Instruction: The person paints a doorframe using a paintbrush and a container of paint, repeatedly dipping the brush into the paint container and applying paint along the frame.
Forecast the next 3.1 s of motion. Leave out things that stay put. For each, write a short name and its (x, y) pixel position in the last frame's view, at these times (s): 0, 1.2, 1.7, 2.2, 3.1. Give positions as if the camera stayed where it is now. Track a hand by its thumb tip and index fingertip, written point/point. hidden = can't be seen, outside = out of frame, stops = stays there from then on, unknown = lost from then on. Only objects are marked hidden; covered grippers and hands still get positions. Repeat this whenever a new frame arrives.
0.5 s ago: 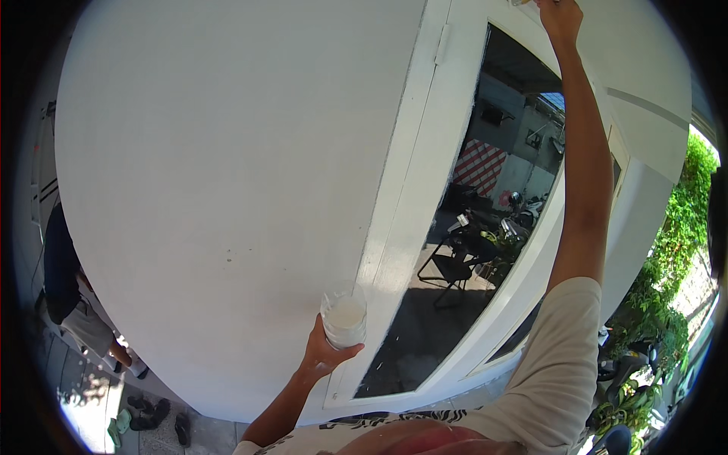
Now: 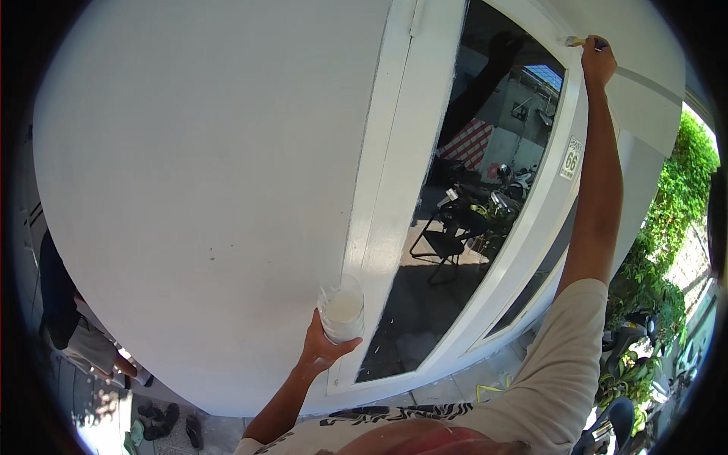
clear plastic cup of white paint: (341, 312) (368, 310) (374, 304) (363, 302) (358, 303)
small paintbrush: (585, 42) (575, 44) (560, 29) (542, 12) hidden
left hand: (361, 342)/(335, 302) (384, 341)/(363, 306) (390, 336)/(369, 299) (381, 335)/(357, 296) (375, 336)/(351, 297)
right hand: (587, 33)/(588, 34) (582, 39)/(580, 40) outside (544, 5)/(548, 5) outside

